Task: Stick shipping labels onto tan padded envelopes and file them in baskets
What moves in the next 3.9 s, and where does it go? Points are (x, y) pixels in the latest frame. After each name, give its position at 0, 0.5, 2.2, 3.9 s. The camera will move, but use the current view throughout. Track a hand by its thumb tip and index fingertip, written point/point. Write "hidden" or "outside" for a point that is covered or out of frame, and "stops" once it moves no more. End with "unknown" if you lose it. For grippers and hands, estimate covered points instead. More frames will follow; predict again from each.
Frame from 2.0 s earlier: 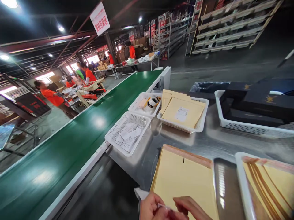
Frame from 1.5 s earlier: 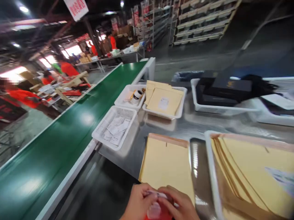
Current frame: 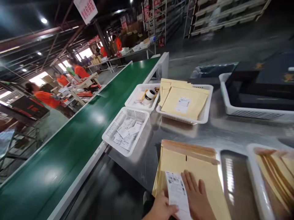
strip of shipping labels: (178, 196) (139, 174) outside (158, 190)
tan padded envelope: (192, 180) (200, 188) outside hidden
tan padded envelope: hidden hidden (184, 179) outside
white shipping label: (190, 187) (193, 183) outside hidden
white shipping label: (177, 193) (138, 171) (181, 184) outside
left hand: (183, 211)/(184, 206) (142, 189)/(142, 186) outside (141, 176)/(147, 169)
right hand: (184, 191)/(183, 177) (205, 207)/(192, 195) (181, 166)/(179, 168) unknown

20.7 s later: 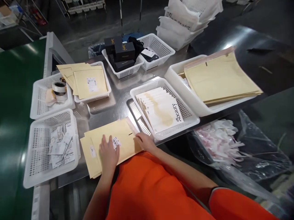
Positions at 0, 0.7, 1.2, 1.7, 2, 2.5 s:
pink adhesive liner strip: hidden (136, 135) hidden hidden hidden (132, 123)
left hand: (117, 145)/(111, 137) (120, 148)/(118, 138) (123, 149)/(118, 138) (123, 149)/(119, 138) (123, 149)/(119, 138) (122, 149)/(116, 138)
right hand: (137, 138)/(135, 140) (149, 130)/(145, 132) (131, 137)/(133, 138) (128, 137)/(130, 139) (127, 138)/(129, 141) (117, 123)/(117, 124)

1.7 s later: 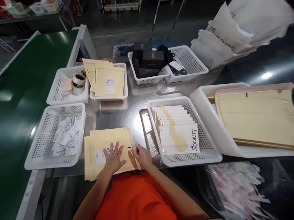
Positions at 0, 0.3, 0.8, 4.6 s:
left hand: (124, 159)/(122, 145) (124, 159)/(122, 145) (123, 158)/(119, 145) (130, 161)/(130, 164)
right hand: (132, 148)/(135, 151) (131, 149)/(133, 153) (125, 130)/(125, 130) (156, 159)/(151, 150)

